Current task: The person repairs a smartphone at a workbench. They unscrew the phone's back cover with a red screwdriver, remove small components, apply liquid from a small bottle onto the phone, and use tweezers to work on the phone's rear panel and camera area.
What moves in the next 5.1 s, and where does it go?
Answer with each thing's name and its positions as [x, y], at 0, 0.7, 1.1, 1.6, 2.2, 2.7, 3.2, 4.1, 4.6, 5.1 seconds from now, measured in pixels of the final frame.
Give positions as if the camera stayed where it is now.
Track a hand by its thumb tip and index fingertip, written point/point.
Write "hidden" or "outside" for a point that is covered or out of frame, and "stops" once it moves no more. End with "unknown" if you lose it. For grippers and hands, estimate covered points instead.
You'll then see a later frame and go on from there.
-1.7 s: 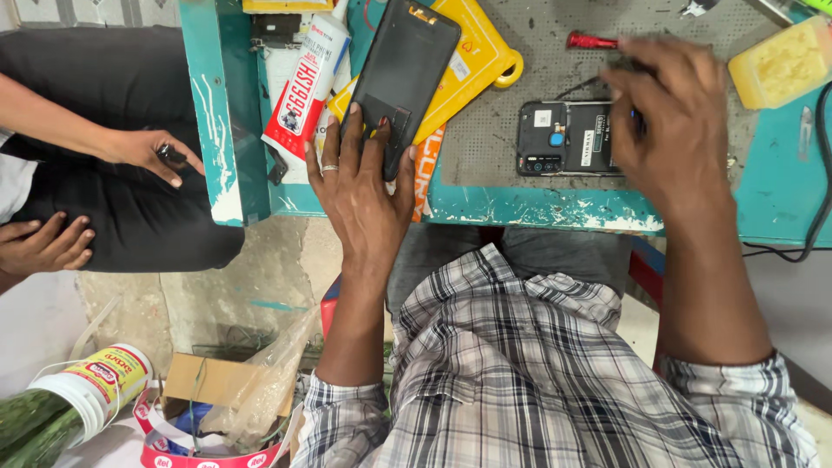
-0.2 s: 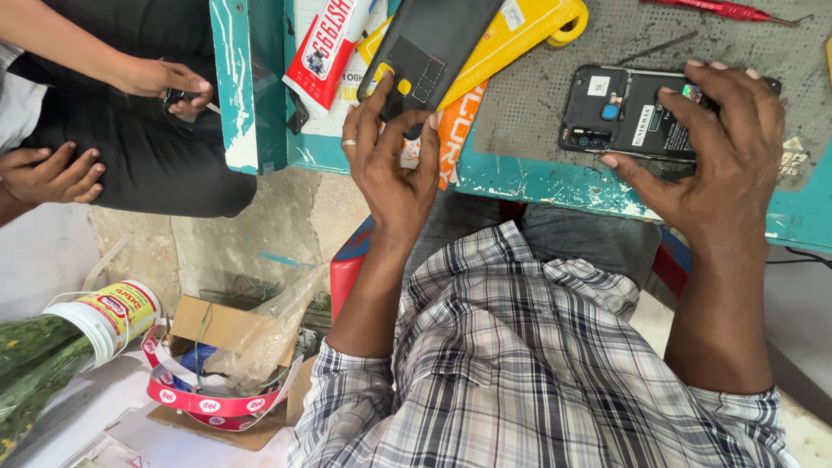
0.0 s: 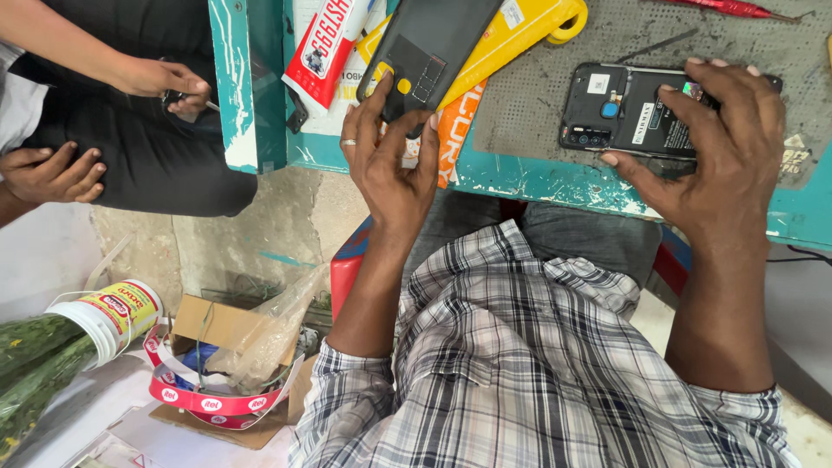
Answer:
black phone back cover: [435, 36] [441, 31] [434, 31] [428, 48] [424, 47] [408, 51] [405, 55] [335, 71] [393, 150] [507, 200]
left hand: [433, 123]/[423, 113] [427, 89]/[406, 69] [420, 97]/[406, 86] [566, 91]/[555, 80] [431, 116]/[365, 67] [415, 127]/[353, 80] [400, 136]/[372, 143] [310, 146]/[273, 150] [280, 121]/[286, 56] [470, 125]/[544, 58]
right hand: [614, 162]/[670, 112] [609, 160]/[664, 110] [594, 163]/[663, 104] [679, 175]/[726, 119] [663, 168]/[715, 115] [580, 154]/[642, 88] [554, 158]/[620, 66] [683, 125]/[753, 67] unknown

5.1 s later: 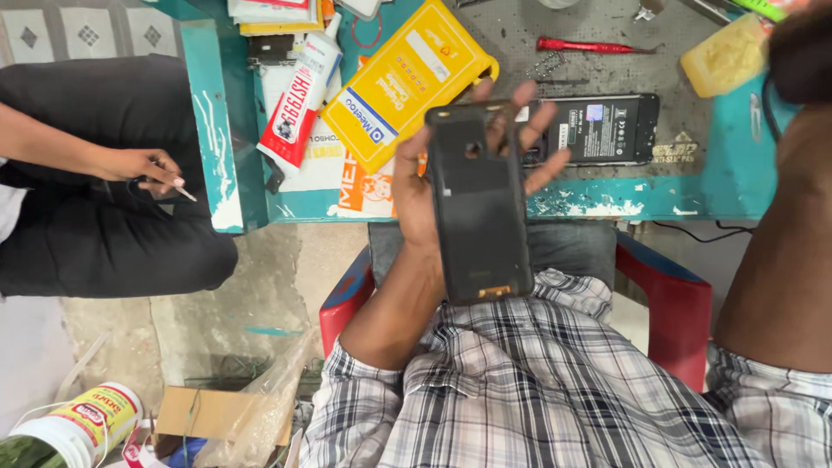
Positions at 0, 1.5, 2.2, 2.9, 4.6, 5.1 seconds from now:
black phone back cover: [478, 203] [522, 210] [421, 132] [406, 154] [505, 222] [538, 230]
dark bottle with white and yellow label: [803, 55] [634, 65] [651, 143] hidden hidden hidden
left hand: [433, 141]/[488, 77] [450, 106]/[533, 109] [286, 153]/[343, 51] [279, 140]/[349, 64] [501, 218]/[486, 128] [536, 220]/[528, 137]
right hand: [761, 39]/[810, 5] [692, 108]/[650, 60] [627, 165]/[614, 155] unknown

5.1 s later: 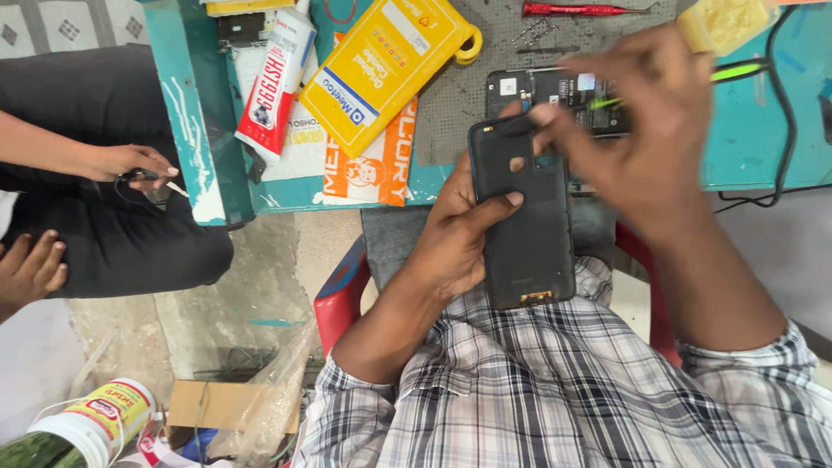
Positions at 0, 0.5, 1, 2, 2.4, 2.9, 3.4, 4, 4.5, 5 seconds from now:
black phone back cover: [523, 212] [516, 202] [496, 174] [385, 116] [381, 134] [411, 160] [424, 172] [424, 166] [396, 180] [394, 175]
dark bottle with white and yellow label: hidden hidden hidden hidden hidden [791, 33] [684, 56] [679, 48] hidden hidden
green and black toothbrush: [657, 91] [676, 72] [664, 78] [622, 74] [597, 39] stops
left hand: [522, 201]/[512, 112] [513, 190]/[504, 100] [495, 186]/[476, 71] [359, 118]/[375, 33] [407, 155]/[328, 58] [465, 184]/[363, 89] [486, 186]/[382, 99] [486, 180]/[386, 95] [432, 206]/[373, 104] [440, 205]/[370, 114]
right hand: [538, 129]/[561, 81] [552, 124]/[577, 104] [574, 109]/[609, 93] [612, 77]/[616, 68] unknown

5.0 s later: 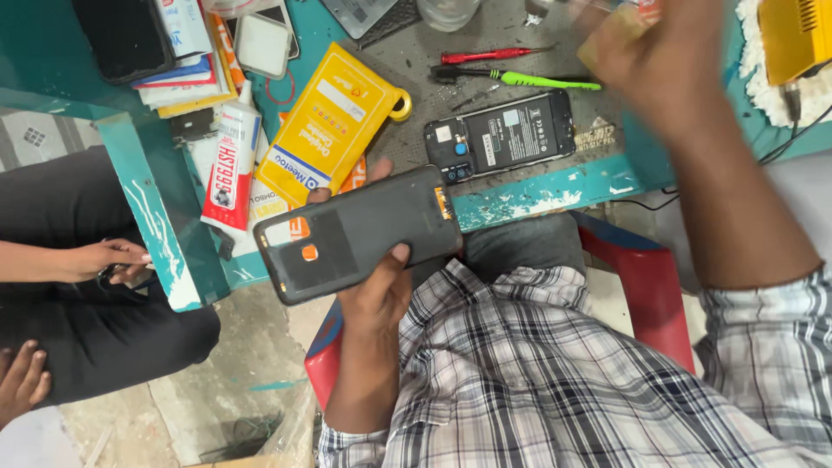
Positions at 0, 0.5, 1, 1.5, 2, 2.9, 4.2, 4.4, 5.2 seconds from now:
black phone back cover: [359, 234] [371, 221] [355, 201] [389, 212] [371, 191] [433, 171] [421, 176] [413, 180] [458, 184]
green and black toothbrush: [516, 78] [537, 64] [503, 195] [497, 166] [507, 183] [493, 143] [582, 82] [538, 104] [548, 114]
left hand: [405, 253]/[327, 185] [420, 226]/[342, 177] [411, 193]/[349, 154] [430, 193]/[374, 148] [421, 181]/[367, 133] [470, 198]/[428, 116] [439, 200]/[414, 145] [428, 204]/[397, 149] [432, 244]/[409, 166]

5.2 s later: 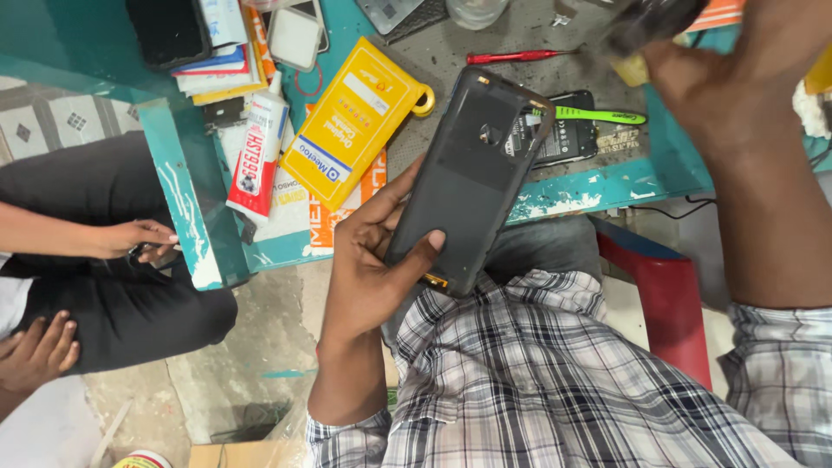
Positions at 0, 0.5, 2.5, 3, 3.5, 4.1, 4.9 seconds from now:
black phone back cover: [469, 179] [469, 186] [425, 216] [455, 226] [472, 226] [493, 223] [490, 223]
dark bottle with white and yellow label: [657, 18] [624, 44] hidden hidden hidden hidden hidden
long metal tweezers: hidden hidden hidden hidden hidden [606, 187] [556, 210]
left hand: [440, 238]/[422, 159] [440, 243]/[420, 162] [437, 230]/[419, 189] [458, 226]/[453, 167] [481, 233]/[454, 149] [517, 243]/[474, 161] [512, 245]/[495, 193]
right hand: [677, 37]/[700, 7] [689, 50]/[641, 39] unknown

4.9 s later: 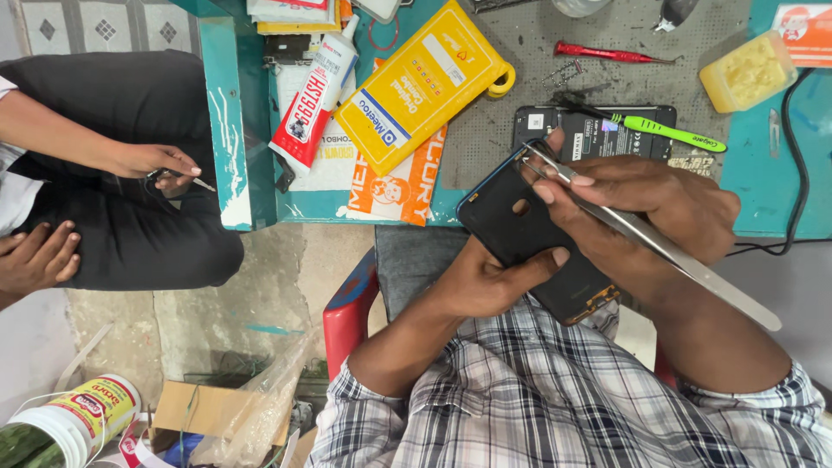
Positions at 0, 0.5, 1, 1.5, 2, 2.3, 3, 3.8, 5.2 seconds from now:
black phone back cover: [539, 231] [535, 231] [536, 230] [533, 230] [535, 229] [535, 228] [534, 226] [532, 228] [540, 214]
long metal tweezers: [653, 238] [646, 238] [648, 238] [641, 242] [642, 240] [639, 238] [628, 242] [627, 242] [592, 252]
left hand: [559, 259]/[552, 202] [552, 258]/[546, 202] [555, 256]/[546, 187] [551, 258]/[551, 210] [558, 252]/[543, 168] [554, 254]/[538, 175] [556, 254]/[543, 180] [552, 253]/[541, 188] [565, 240]/[555, 146]
right hand: [541, 190]/[576, 186] [543, 198]/[583, 190] [542, 192]/[587, 184] [539, 197]/[579, 188] [545, 190]/[588, 187] [544, 188]/[588, 187] [542, 191]/[586, 193] [541, 189]/[583, 189] [508, 223]/[550, 217]

